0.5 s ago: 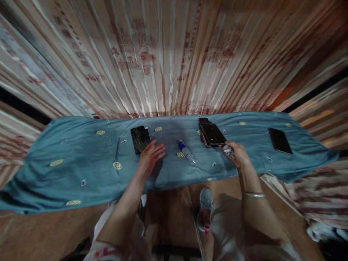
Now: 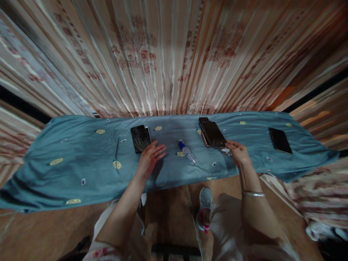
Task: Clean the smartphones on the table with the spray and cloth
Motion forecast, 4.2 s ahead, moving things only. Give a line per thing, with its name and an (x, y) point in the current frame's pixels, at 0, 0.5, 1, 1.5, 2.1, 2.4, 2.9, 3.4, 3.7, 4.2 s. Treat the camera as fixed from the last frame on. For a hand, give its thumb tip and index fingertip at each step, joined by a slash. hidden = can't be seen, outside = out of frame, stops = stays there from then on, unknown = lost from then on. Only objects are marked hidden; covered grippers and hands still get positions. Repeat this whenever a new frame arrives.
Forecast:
gray cleaning cloth: (227, 151) (224, 150) (222, 149) (180, 157) (167, 156) (168, 158) (162, 157) stops
clear spray bottle with blue cap: (188, 152) (188, 152) (188, 152) (188, 152) (188, 152) (188, 152) (184, 149) (180, 159) (178, 162) (172, 162)
left hand: (155, 144)/(158, 142) (155, 145)/(158, 143) (162, 149)/(165, 146) (178, 158)/(178, 157) (167, 157)/(168, 155) (169, 158)/(169, 154) (161, 156)/(161, 154) (161, 155)/(161, 153) (161, 154)/(163, 153) (166, 156)/(166, 154)

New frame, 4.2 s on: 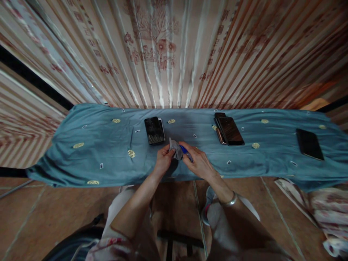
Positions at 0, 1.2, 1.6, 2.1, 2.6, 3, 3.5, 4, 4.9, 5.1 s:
black smartphone with cracked screen: (153, 130) (153, 130) (153, 130) (153, 130) (153, 130) (152, 129) (153, 128) (153, 134) (178, 146) (183, 150)
gray cleaning cloth: (176, 149) (175, 150) (179, 152) (178, 152) (176, 153) (179, 151) (181, 151) (182, 149) (180, 144) (184, 148)
clear spray bottle with blue cap: (188, 154) (185, 154) (201, 147) (213, 150) stops
left hand: (180, 149)/(179, 146) (182, 158)/(181, 147) (179, 155)/(179, 147) (173, 152)/(178, 146) (170, 147)/(167, 139) (160, 139)/(142, 125) (162, 138)/(144, 125) (163, 143)/(140, 127) (181, 162)/(167, 135) (184, 166)/(172, 138)
right hand: (184, 155)/(177, 143) (184, 154)/(179, 143) (198, 146)/(199, 134) (186, 145)/(180, 145) (182, 150)/(181, 147) (184, 147)/(184, 146) (185, 147)/(185, 147) (186, 145)/(186, 144) (192, 136)/(187, 138) (195, 135)/(190, 138)

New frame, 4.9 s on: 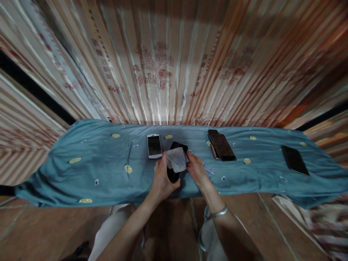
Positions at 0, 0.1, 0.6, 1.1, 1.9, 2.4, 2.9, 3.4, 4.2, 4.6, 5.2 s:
black smartphone with cracked screen: (176, 162) (180, 165) (183, 176) (178, 175) (176, 172) (174, 170) (175, 171) (175, 173) (172, 163) (174, 168) (177, 173)
gray cleaning cloth: (177, 159) (181, 163) (184, 172) (179, 172) (166, 177) (169, 170) (174, 163) (179, 160) (165, 171) (169, 166) (176, 158)
left hand: (178, 178)/(165, 151) (181, 182)/(170, 154) (174, 166)/(183, 167) (170, 170)/(182, 170) unknown
right hand: (188, 152)/(184, 153) (191, 151)/(187, 154) (192, 155)/(192, 159) (194, 156)/(192, 149) (172, 182)/(164, 170) (177, 175)/(167, 162) (182, 167)/(173, 153) (183, 163)/(181, 148) (173, 174)/(166, 160) (178, 171)/(169, 159) (183, 161)/(175, 150)

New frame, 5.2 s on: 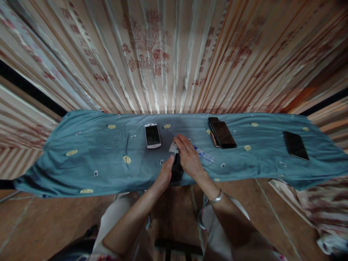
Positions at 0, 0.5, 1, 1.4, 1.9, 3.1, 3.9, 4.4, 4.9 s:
black smartphone with cracked screen: (176, 162) (174, 157) (164, 151) (160, 148) (160, 149) (166, 146) (172, 154) (175, 158) (173, 155)
gray cleaning cloth: (174, 147) (179, 143) (169, 153) (169, 159) (169, 162) (167, 168) (163, 168) (169, 159) (165, 161)
left hand: (174, 155)/(180, 154) (167, 150)/(179, 152) (155, 146)/(168, 146) (151, 144)/(167, 144) (149, 144)/(165, 141) (164, 145)/(165, 141) unknown
right hand: (182, 150)/(173, 139) (182, 148)/(181, 136) (174, 158)/(171, 145) (176, 161)/(169, 151) (177, 164)/(167, 154) (171, 163)/(166, 157) (168, 172)/(162, 166) (176, 159)/(169, 152) (173, 164)/(164, 154)

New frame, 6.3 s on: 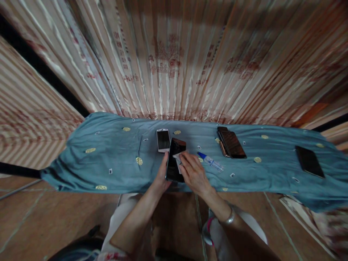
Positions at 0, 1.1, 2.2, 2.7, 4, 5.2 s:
black smartphone with cracked screen: (175, 160) (177, 170) (173, 161) (169, 157) hidden (177, 160)
gray cleaning cloth: (178, 161) (174, 156) (178, 147) (172, 161) (180, 153) (186, 159)
left hand: (170, 151)/(180, 153) (170, 157)/(182, 163) (166, 154)/(176, 153) (162, 150)/(171, 151) unknown
right hand: (181, 167)/(177, 155) (183, 162)/(175, 151) (184, 155)/(177, 145) (180, 169)/(170, 158) (187, 158)/(179, 146) (184, 155)/(183, 158)

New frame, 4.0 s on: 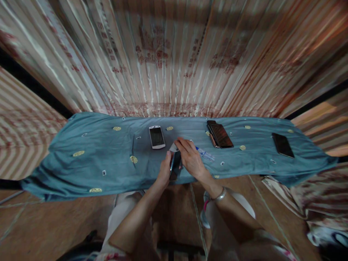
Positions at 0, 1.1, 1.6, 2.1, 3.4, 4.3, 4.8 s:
black smartphone with cracked screen: hidden (172, 154) (165, 151) (163, 150) (173, 155) (176, 159) (173, 154)
gray cleaning cloth: (174, 147) (180, 153) (175, 164) (174, 181) (166, 159) (177, 145) (166, 166)
right hand: (181, 151)/(173, 141) (178, 149)/(177, 153) (172, 160)/(172, 164) (173, 174)/(177, 182) (173, 162)/(165, 155) (183, 150)/(176, 146) (173, 171)/(164, 165)

